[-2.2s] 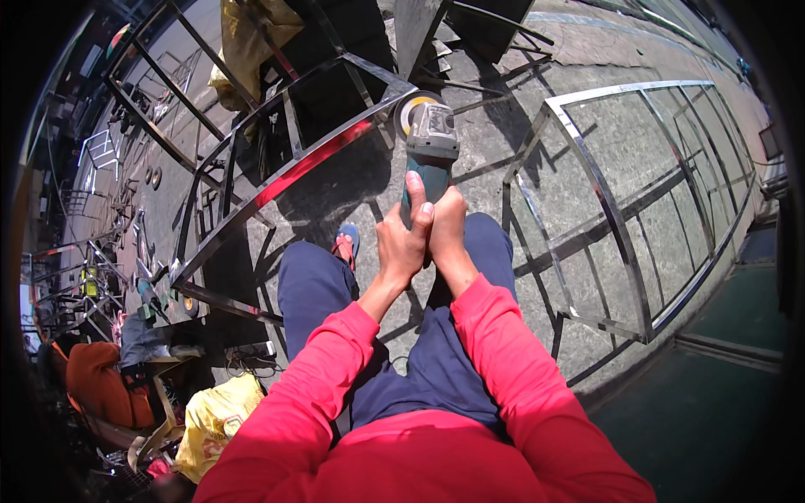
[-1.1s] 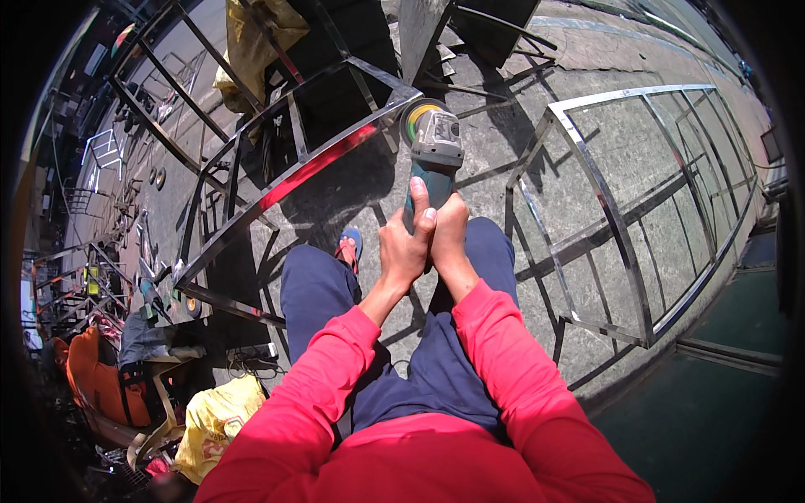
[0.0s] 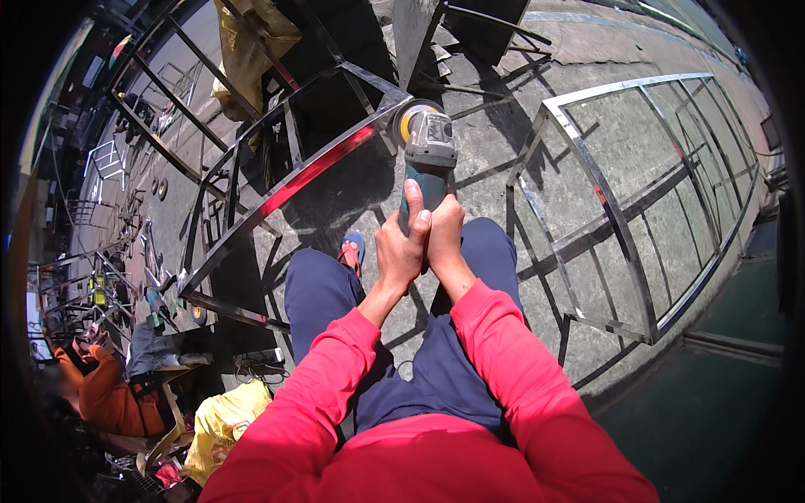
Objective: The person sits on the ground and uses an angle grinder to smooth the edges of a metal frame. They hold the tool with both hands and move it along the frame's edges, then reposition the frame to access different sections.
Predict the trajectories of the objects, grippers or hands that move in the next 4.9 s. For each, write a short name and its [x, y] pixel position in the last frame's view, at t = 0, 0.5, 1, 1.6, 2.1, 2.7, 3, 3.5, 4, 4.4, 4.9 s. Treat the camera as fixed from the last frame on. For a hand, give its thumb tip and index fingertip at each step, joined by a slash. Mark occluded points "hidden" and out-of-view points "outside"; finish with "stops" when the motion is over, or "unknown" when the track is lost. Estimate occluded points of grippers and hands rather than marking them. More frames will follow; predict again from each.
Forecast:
teal and silver angle grinder: [428, 172] [425, 169] [464, 178] [441, 172] [444, 158] [441, 161] [442, 161] [467, 168] [427, 191] [384, 199] [380, 191]
left hand: [432, 215]/[412, 225] [428, 213]/[411, 222] [468, 218]/[437, 223] [443, 206]/[420, 216] [454, 198]/[423, 208] [449, 200]/[417, 209] [449, 200]/[420, 208] [475, 208]/[449, 221] [439, 287]/[444, 267] [437, 295]/[432, 284] [446, 280]/[440, 272]
right hand: [410, 187]/[420, 207] [408, 187]/[420, 206] [446, 183]/[453, 207] [428, 175]/[434, 202] [437, 169]/[442, 194] [432, 170]/[437, 198] [433, 168]/[438, 196] [457, 173]/[459, 199] [418, 196]/[432, 200] [371, 213]/[395, 214] [351, 197]/[402, 219]

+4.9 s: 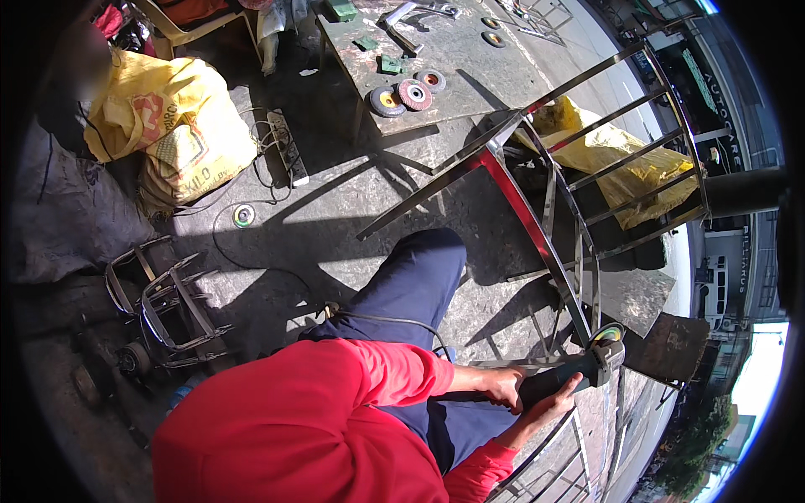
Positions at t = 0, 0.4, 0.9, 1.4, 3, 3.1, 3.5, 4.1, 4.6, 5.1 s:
teal and silver angle grinder: [572, 376] [580, 359] [579, 343] [574, 341] [565, 324] [565, 325] [566, 342] [567, 361] stops
left hand: [512, 413]/[512, 405] [523, 404]/[524, 394] [521, 397]/[526, 385] [522, 391]/[526, 376] [503, 391]/[511, 380] [502, 392]/[512, 381] [502, 399]/[512, 387] [500, 405]/[507, 397] [505, 404]/[512, 389] [506, 399]/[515, 385]
right hand: [580, 372]/[555, 388] [585, 356]/[569, 361] [582, 347]/[567, 348] [572, 344]/[571, 340] [545, 329]/[561, 327] [546, 330]/[561, 328] [549, 343]/[558, 342] [551, 361]/[555, 358] [558, 365]/[566, 357] [539, 398]/[528, 408]

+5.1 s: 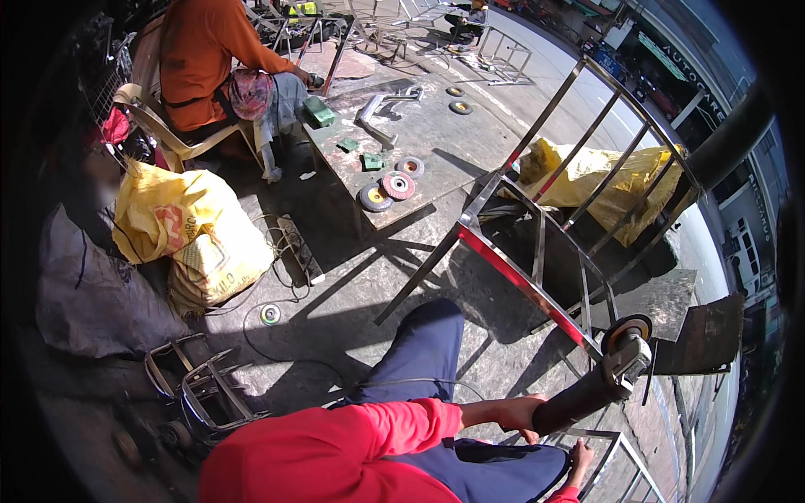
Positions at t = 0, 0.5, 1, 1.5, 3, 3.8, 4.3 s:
teal and silver angle grinder: [591, 392] [584, 388] [583, 380] [584, 385] [588, 380] [645, 463] [612, 446]
left hand: [532, 441]/[539, 426] [531, 442]/[540, 427] [536, 437]/[538, 424] [534, 442]/[540, 429] [533, 433]/[539, 415] [592, 466]/[604, 442] [527, 283]/[510, 296]
right hand: [582, 435]/[573, 446] [557, 446]/[553, 450] [561, 454]/[556, 449] [559, 459]/[556, 450] [570, 399]/[593, 391] [644, 469]/[651, 442] [612, 445]/[602, 440]

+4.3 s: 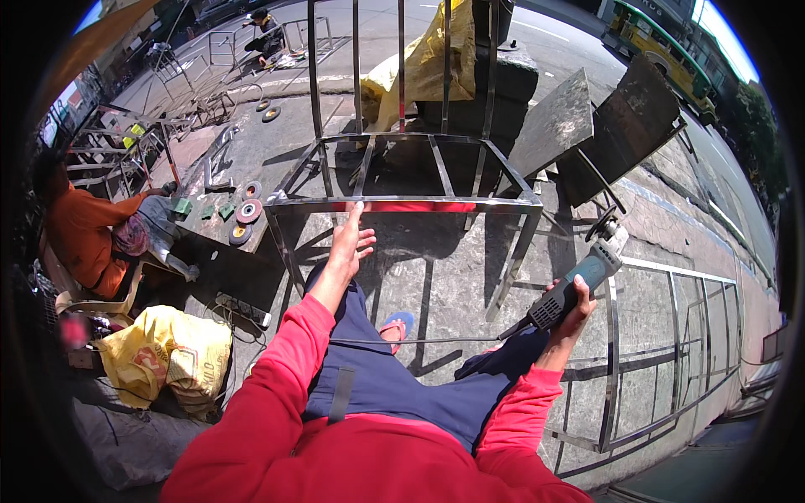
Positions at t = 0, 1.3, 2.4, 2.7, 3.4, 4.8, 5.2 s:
teal and silver angle grinder: [584, 277] [572, 292] [569, 288] [568, 290] [567, 288] [566, 278] [488, 254]
steel chair frame with slatted back: [401, 151] [403, 168] [403, 164] [398, 173] [394, 192] [385, 178] [376, 177]
left hand: [358, 202]/[366, 221] [299, 208]/[307, 211] [305, 197]/[312, 202] [294, 232]/[299, 236] [282, 278]/[289, 280] [317, 257]/[319, 266] [309, 274]/[316, 292]
right hand: [580, 277]/[570, 278] [567, 289]/[563, 296] [563, 285]/[556, 293] [565, 285]/[558, 293] [567, 283]/[557, 290] [583, 279]/[553, 272] [507, 254]/[469, 259]

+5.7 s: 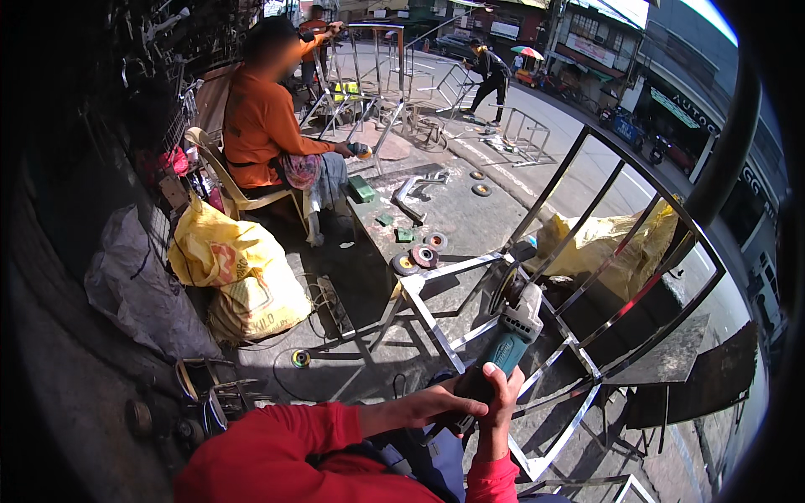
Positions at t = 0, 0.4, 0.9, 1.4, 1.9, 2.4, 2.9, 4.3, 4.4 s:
teal and silver angle grinder: [506, 351] [420, 313] [367, 258] [395, 242] [400, 245] stops
steel chair frame with slatted back: [543, 322] [543, 322] [543, 322] [543, 322] [543, 322] [543, 322] [536, 323] [559, 351] [561, 356]
left hand: [482, 407]/[487, 395] [415, 376]/[416, 364] [367, 286]/[362, 287] [392, 262]/[384, 262] [389, 266]/[375, 250] [398, 254]/[390, 263] [443, 262]/[425, 267] [472, 271]/[464, 264] [477, 273]/[468, 264]
right hand: [492, 365]/[490, 363] [436, 353]/[441, 345] [618, 452]/[616, 459] outside outside [639, 446]/[643, 449] [596, 352]/[608, 346] [550, 453]/[537, 465] [552, 455]/[540, 463]

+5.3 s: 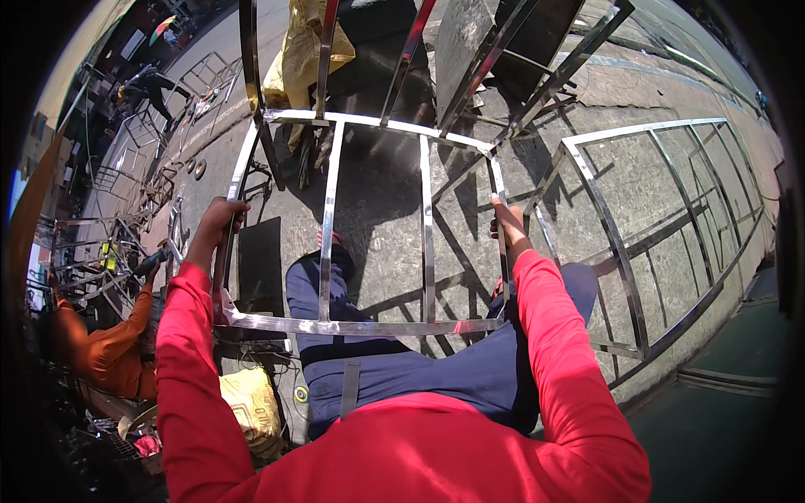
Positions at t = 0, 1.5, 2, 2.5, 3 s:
steel chair frame with slatted back: [380, 151] [404, 125] [391, 132] [392, 134] [398, 133]
left hand: [247, 205]/[241, 209] [254, 132]/[246, 142] [240, 133]/[233, 136] [249, 122]/[239, 127] [251, 118]/[234, 124]
right hand: [492, 196]/[496, 216] [491, 191]/[487, 210] [471, 203]/[461, 225] [462, 213]/[458, 228] [490, 201]/[489, 211]

